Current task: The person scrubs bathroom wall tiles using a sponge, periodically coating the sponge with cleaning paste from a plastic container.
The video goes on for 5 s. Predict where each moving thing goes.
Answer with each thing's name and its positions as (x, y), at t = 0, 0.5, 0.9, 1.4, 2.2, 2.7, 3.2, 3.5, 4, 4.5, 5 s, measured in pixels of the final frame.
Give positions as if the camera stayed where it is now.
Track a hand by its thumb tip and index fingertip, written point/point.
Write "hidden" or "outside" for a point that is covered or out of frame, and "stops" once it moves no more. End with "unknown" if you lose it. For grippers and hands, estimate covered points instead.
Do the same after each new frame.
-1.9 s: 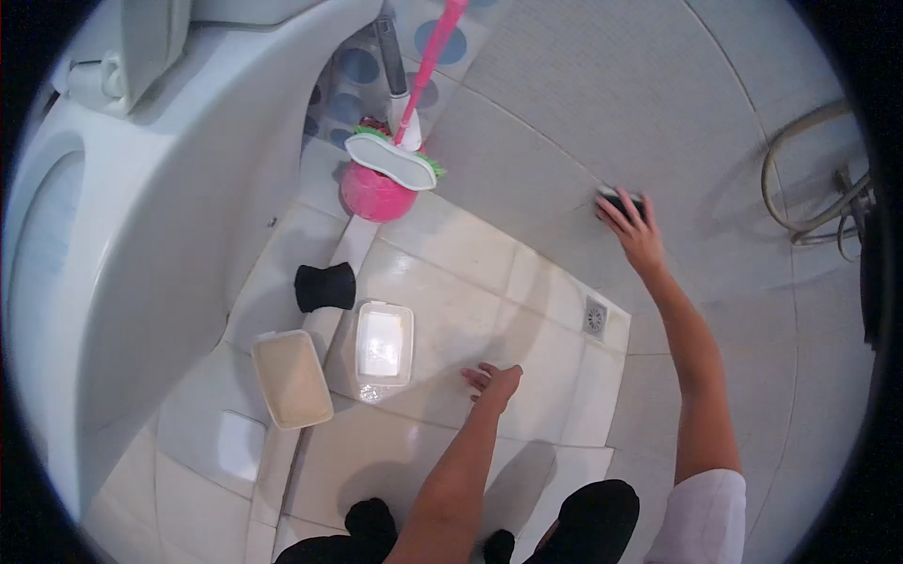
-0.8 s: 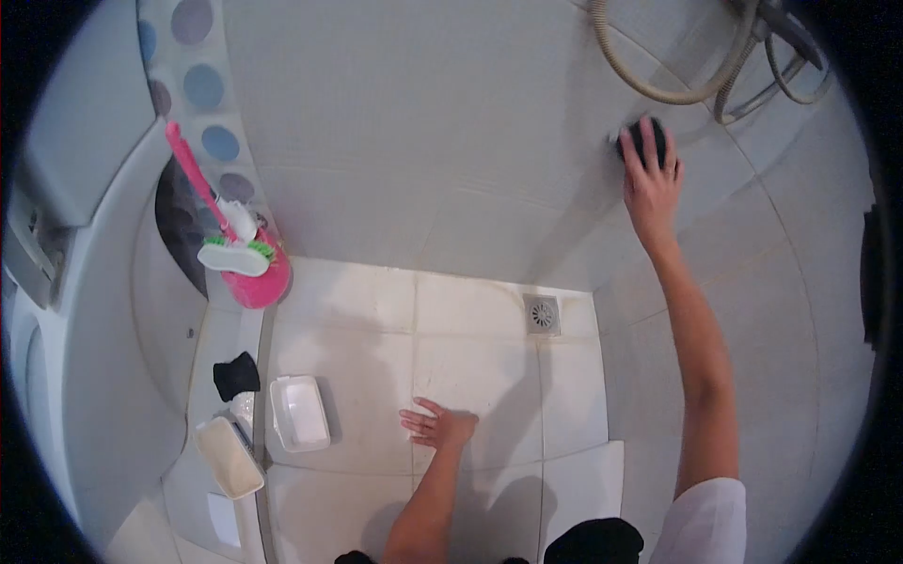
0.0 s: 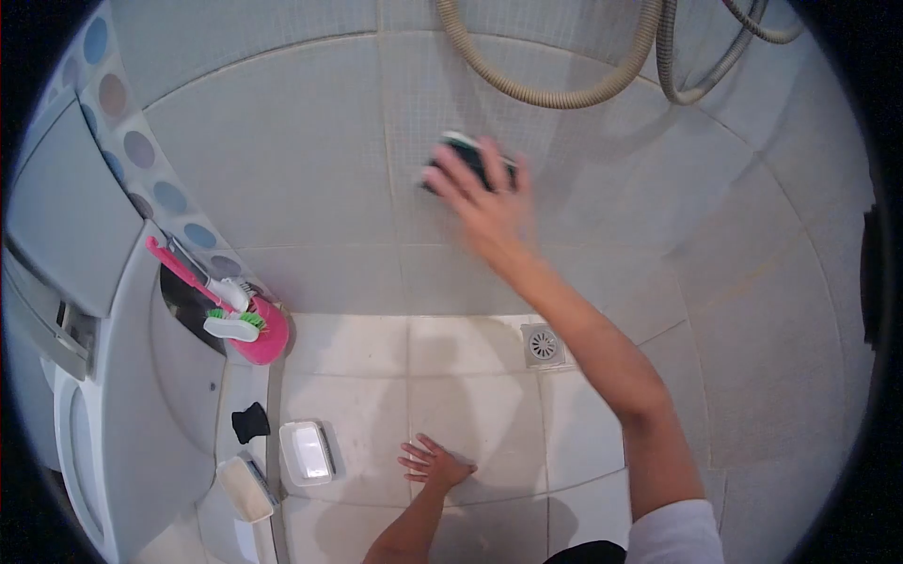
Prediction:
dark green scouring sponge: (467, 164) (497, 144) (486, 141) (462, 110) (545, 90) (488, 102) (447, 221) (460, 181) (466, 182) (576, 202) (564, 144)
right hand: (465, 199)/(437, 169) (477, 172)/(471, 133) (459, 169)/(460, 126) (432, 152)/(428, 106) (521, 111)/(516, 70) (460, 125)/(464, 83) (462, 191)/(441, 176) (473, 162)/(456, 170) (468, 218)/(441, 180) (567, 221)/(542, 189) (549, 186)/(521, 152)

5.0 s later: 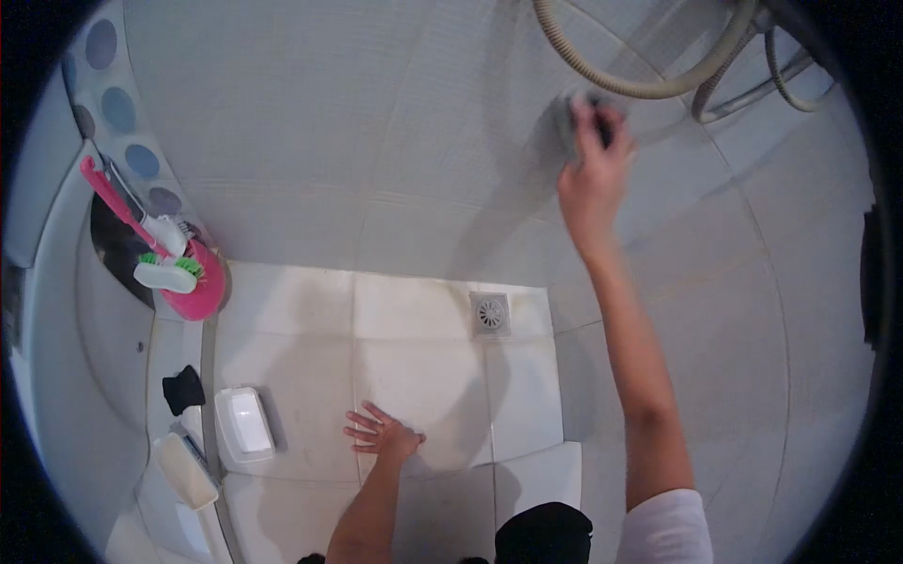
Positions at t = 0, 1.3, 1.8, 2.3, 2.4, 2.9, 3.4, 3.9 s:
dark green scouring sponge: (588, 123) (527, 74) (495, 163) (530, 159) (493, 176) (546, 243) (524, 245) (544, 223)
right hand: (558, 158)/(546, 118) (511, 102)/(514, 46) (480, 188)/(495, 139) (511, 185)/(531, 138) (504, 205)/(498, 164) (536, 261)/(546, 221) (517, 271)/(519, 237) (531, 242)/(539, 216)

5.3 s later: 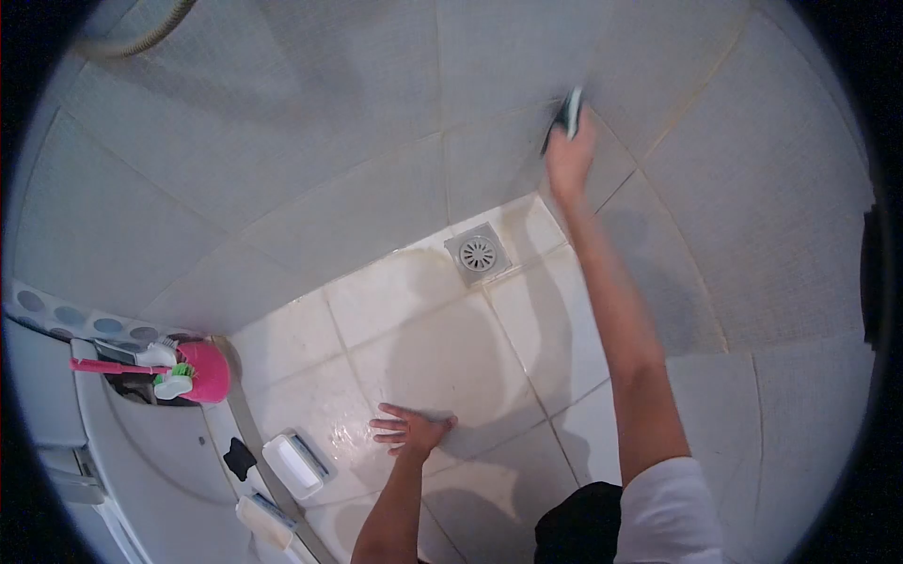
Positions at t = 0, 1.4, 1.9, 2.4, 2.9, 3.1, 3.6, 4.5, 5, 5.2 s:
dark green scouring sponge: (566, 116) (240, 533) (268, 547) (528, 208) (573, 27) outside (538, 60) (718, 81) (671, 92) (619, 232)
left hand: (456, 420)/(379, 409) (431, 406)/(389, 399) (423, 415)/(381, 409) (454, 422)/(376, 410) stops
right hand: (553, 129)/(578, 103) (252, 535)/(238, 528) (279, 549)/(271, 545) (536, 244)/(543, 173) (563, 58)/(589, 8) (532, 35)/outside (520, 90)/(536, 33) (703, 115)/(693, 79) (665, 132)/(657, 95) (627, 257)/(618, 241)

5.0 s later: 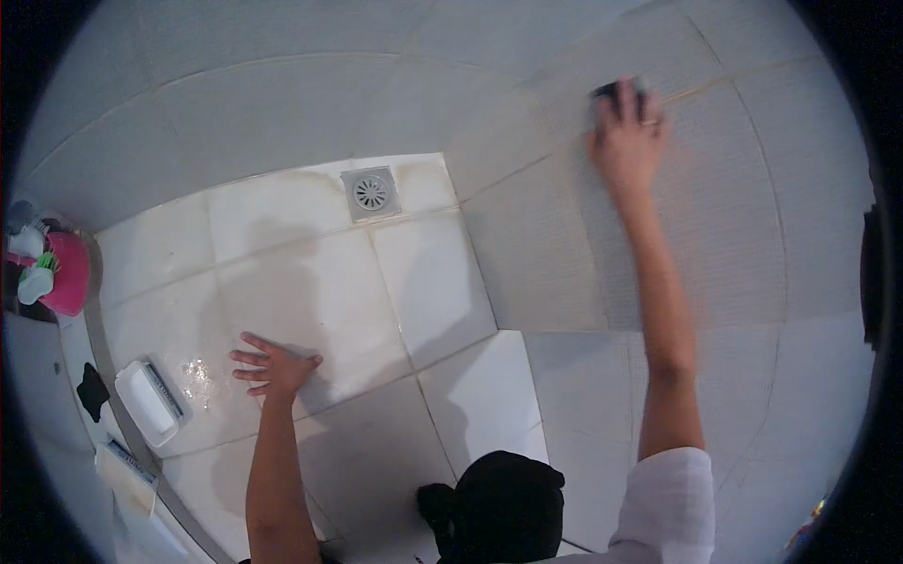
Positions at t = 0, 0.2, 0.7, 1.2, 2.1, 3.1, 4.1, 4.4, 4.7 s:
dark green scouring sponge: (619, 102) (520, 202) (487, 89) (407, 127) (590, 12) outside outside outside outside
right hand: (601, 128)/(606, 99) (522, 226)/(516, 210) (464, 92)/(495, 79) (413, 122)/(430, 115) (562, 15)/outside outside outside unknown

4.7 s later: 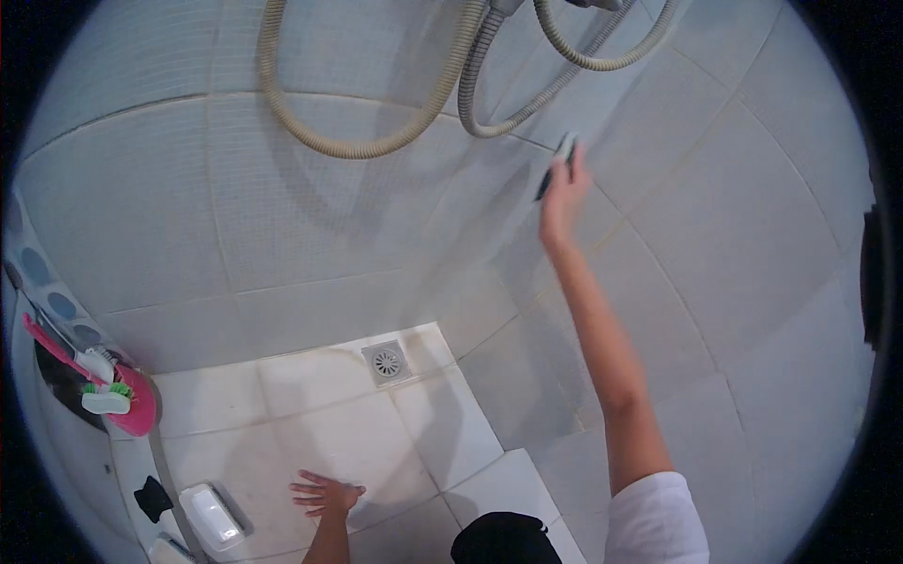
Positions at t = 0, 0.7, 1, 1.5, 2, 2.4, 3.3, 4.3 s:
dark green scouring sponge: (559, 162) (517, 132) (567, 64) (529, 63) (503, 85) (383, 111) (722, 99) (675, 316)
right hand: (542, 159)/(559, 137) (498, 141)/(513, 111) (544, 73)/(565, 50) (503, 81)/(530, 54) (496, 116)/(492, 68) (364, 162)/(367, 108) (706, 122)/(711, 95) (672, 349)/(663, 329)

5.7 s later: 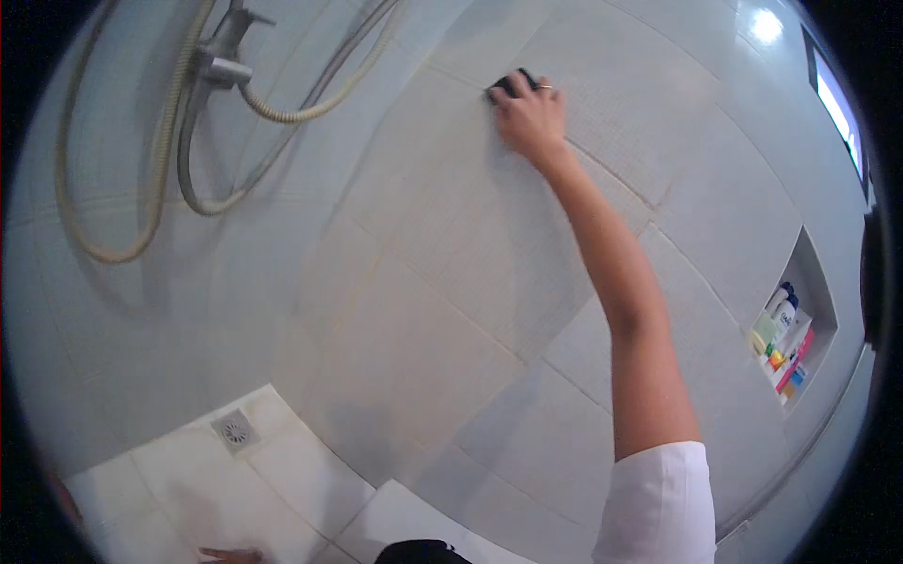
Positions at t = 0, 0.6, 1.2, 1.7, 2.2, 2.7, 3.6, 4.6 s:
dark green scouring sponge: (512, 89) (541, 62) (578, 78) (585, 70) (509, 110) (430, 160) (449, 241) (454, 149)
right hand: (507, 107)/(501, 90) (533, 84)/(535, 63) (580, 105)/(575, 83) (577, 85)/(568, 66) unknown

